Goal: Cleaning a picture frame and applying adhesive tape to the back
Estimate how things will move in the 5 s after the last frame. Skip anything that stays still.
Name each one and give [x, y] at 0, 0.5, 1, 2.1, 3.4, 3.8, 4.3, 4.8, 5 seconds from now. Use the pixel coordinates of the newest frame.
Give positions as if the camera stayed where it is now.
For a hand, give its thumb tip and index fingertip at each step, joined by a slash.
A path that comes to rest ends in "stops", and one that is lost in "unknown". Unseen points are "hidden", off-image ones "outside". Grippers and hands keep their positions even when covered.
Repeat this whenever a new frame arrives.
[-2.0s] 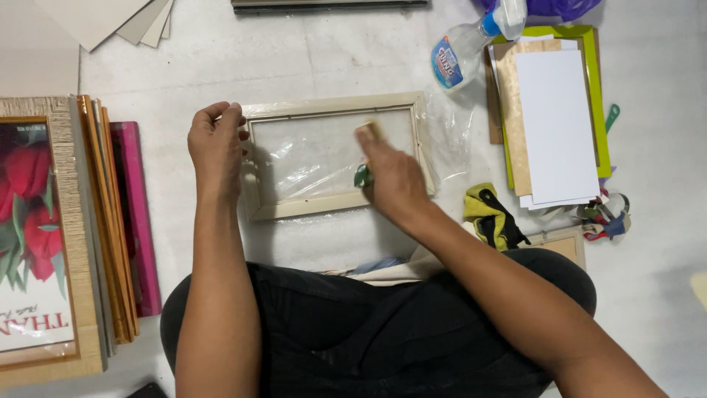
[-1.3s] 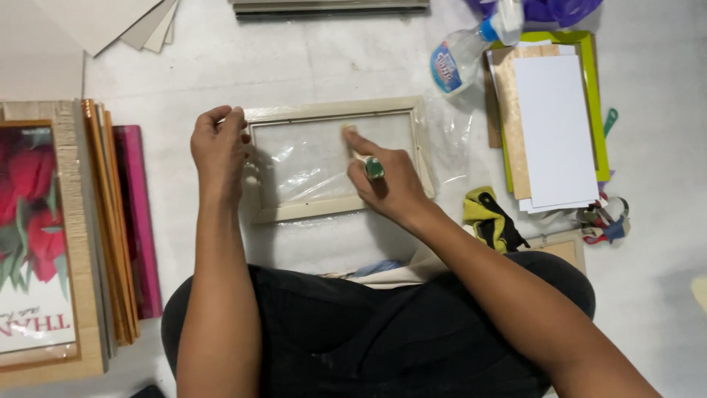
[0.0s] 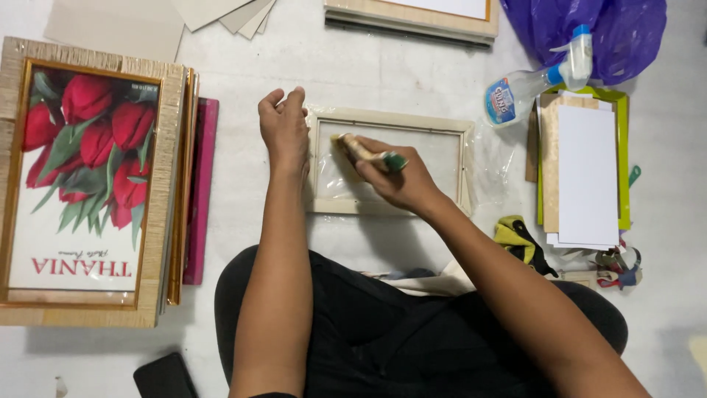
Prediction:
wide paintbrush with green-tipped handle: [365, 153] [409, 172] [422, 75] [439, 72] stops
yellow and black cloth: [519, 240] [519, 240] [519, 240] [519, 240] [564, 248] [485, 167] [450, 145] [457, 157] [463, 160]
left hand: [301, 91]/[281, 95] [305, 92]/[285, 95] [308, 91]/[288, 95] [316, 96]/[300, 98] [388, 123]/[368, 104] [472, 174]/[469, 144] [462, 145]/[444, 118] [445, 147]/[437, 133] [446, 134]/[445, 127]
right hand: [362, 167]/[355, 142] [402, 194]/[408, 163] [434, 67]/[434, 76] [417, 213]/[417, 189] [569, 233]/[552, 228] [527, 157]/[526, 107] [531, 125]/[522, 115] [501, 147]/[498, 150] [507, 143]/[500, 144]

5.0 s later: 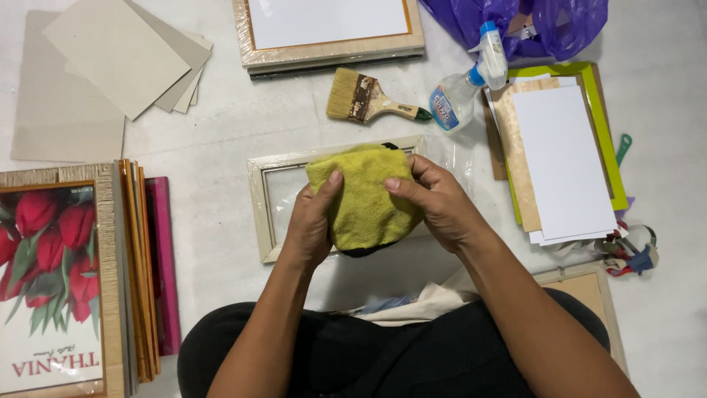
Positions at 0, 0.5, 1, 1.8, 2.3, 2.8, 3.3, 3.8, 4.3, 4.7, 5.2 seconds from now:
yellow and black cloth: [365, 199] [383, 188] [371, 200] [329, 200] [278, 240] [278, 187] [281, 243] [294, 210] [314, 202] [308, 200] [370, 184]
left hand: [338, 180]/[345, 169] [357, 182]/[351, 156] [347, 180]/[351, 166] [239, 200]/[219, 191] [251, 197]/[243, 184] [251, 199]/[242, 183] [255, 195]/[246, 181] [256, 196]/[245, 180] [256, 195]/[243, 172] stops
right hand: [386, 178]/[389, 178] [392, 181]/[388, 166] [364, 203]/[372, 172] [346, 210]/[337, 185] [282, 253]/[267, 242] [273, 192]/[263, 183] [288, 250]/[271, 246] [306, 222]/[280, 205] [324, 214]/[315, 189] [319, 210]/[312, 183] [374, 190]/[386, 170]

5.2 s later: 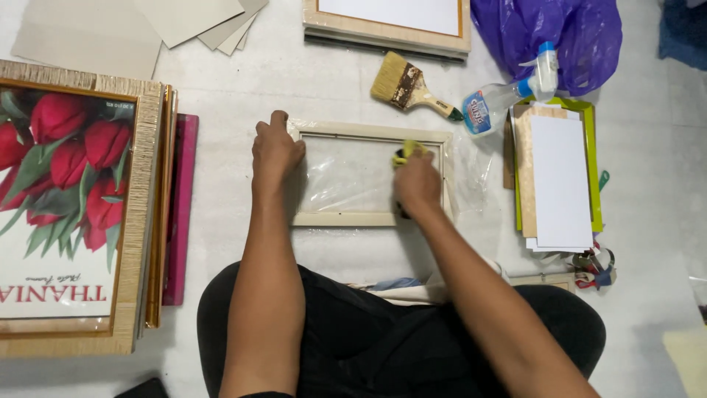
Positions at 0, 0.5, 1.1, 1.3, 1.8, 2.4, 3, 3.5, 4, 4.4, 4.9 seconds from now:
yellow and black cloth: [409, 163] [341, 164] [372, 167] [320, 171] [411, 181] [353, 179] [330, 173] [333, 177] [390, 172] [406, 176] [395, 181]
left hand: [299, 144]/[284, 119] [299, 134]/[282, 120] [298, 137]/[283, 121] [297, 137]/[283, 123] [299, 142]/[284, 122] [297, 150]/[282, 123] [298, 147]/[283, 123] [298, 149]/[285, 123] [300, 148]/[285, 120] [298, 149]/[282, 121] [362, 183]/[360, 165]
right hand: [405, 170]/[416, 154] [340, 176]/[345, 150] [366, 173]/[376, 156] [317, 188]/[320, 159] [404, 190]/[392, 179] [342, 192]/[338, 195] [304, 204]/[305, 202] [311, 207]/[316, 206] [374, 202]/[377, 202] [405, 215]/[404, 191] [425, 182]/[418, 170]

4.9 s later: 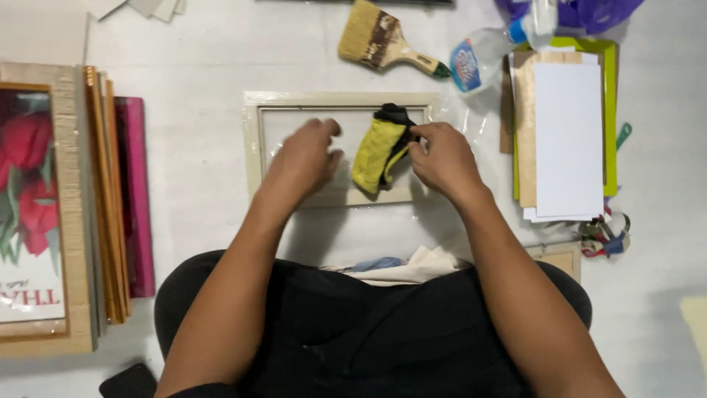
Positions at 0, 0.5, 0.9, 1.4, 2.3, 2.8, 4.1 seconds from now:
yellow and black cloth: [382, 149] [403, 126] [330, 131] [340, 150] [369, 165] [366, 163] [317, 140]
left hand: [337, 155]/[335, 134] [407, 172]/[403, 159] [360, 159]/[342, 148] [357, 172]/[361, 147] [401, 177]/[400, 159] [399, 168]/[396, 154] [346, 144]/[345, 138]
right hand: [415, 148]/[410, 134] [431, 126]/[425, 109] [450, 117]/[440, 99] [464, 113]/[453, 93] [453, 115]/[448, 93] [460, 108]/[459, 88] [422, 140]/[411, 120]

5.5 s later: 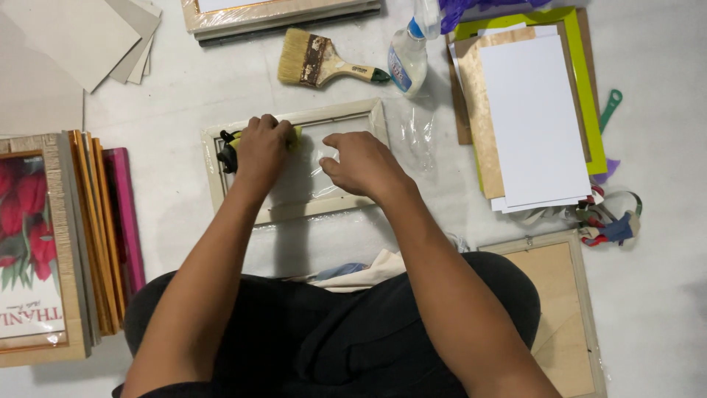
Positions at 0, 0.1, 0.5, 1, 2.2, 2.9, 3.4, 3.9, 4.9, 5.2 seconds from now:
yellow and black cloth: [254, 146] [259, 149] [267, 184] [285, 153] [321, 160] [329, 167] [319, 138] [341, 177] [394, 151] [399, 144]
left hand: [284, 138]/[286, 136] [288, 143]/[290, 141] [306, 189]/[306, 182] [315, 168]/[312, 126] unknown
right hand: [329, 163]/[330, 145] [333, 161]/[332, 143] [334, 160]/[330, 149] [355, 154]/[345, 148] [338, 185]/[345, 165] [347, 185]/[338, 161] [308, 136]/[363, 99] [340, 177]/[342, 141] [393, 154]/[387, 123] [399, 144]/[397, 121]

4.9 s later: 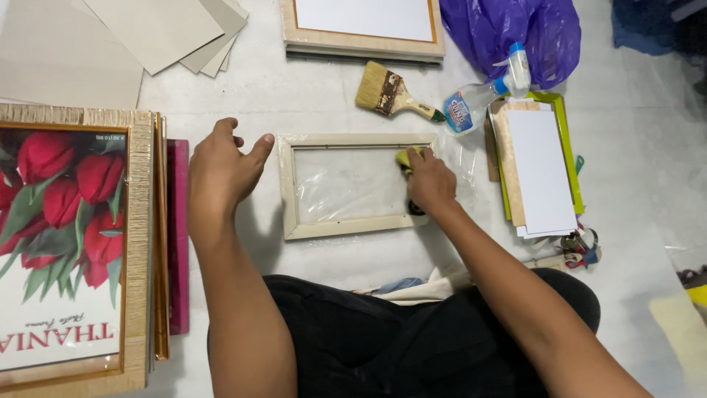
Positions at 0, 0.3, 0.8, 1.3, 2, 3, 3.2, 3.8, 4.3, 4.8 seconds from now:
yellow and black cloth: [411, 175] [414, 169] [404, 174] [314, 163] [399, 177] [324, 200] [328, 173] [325, 190] [346, 195] [332, 201]
left hand: [265, 141]/[229, 129] [273, 145]/[239, 134] [282, 147]/[251, 135] [284, 148]/[255, 137] [287, 148]/[257, 136] [289, 144]/[263, 133] [290, 146]/[265, 135] stops
right hand: [412, 177]/[406, 151] [417, 170]/[414, 151] [404, 171]/[405, 152] [311, 169]/[301, 155] [396, 166]/[403, 159] [319, 210]/[306, 203] [317, 184]/[312, 175] [319, 200]/[317, 194] [334, 211]/[336, 210] [326, 214]/[322, 212]

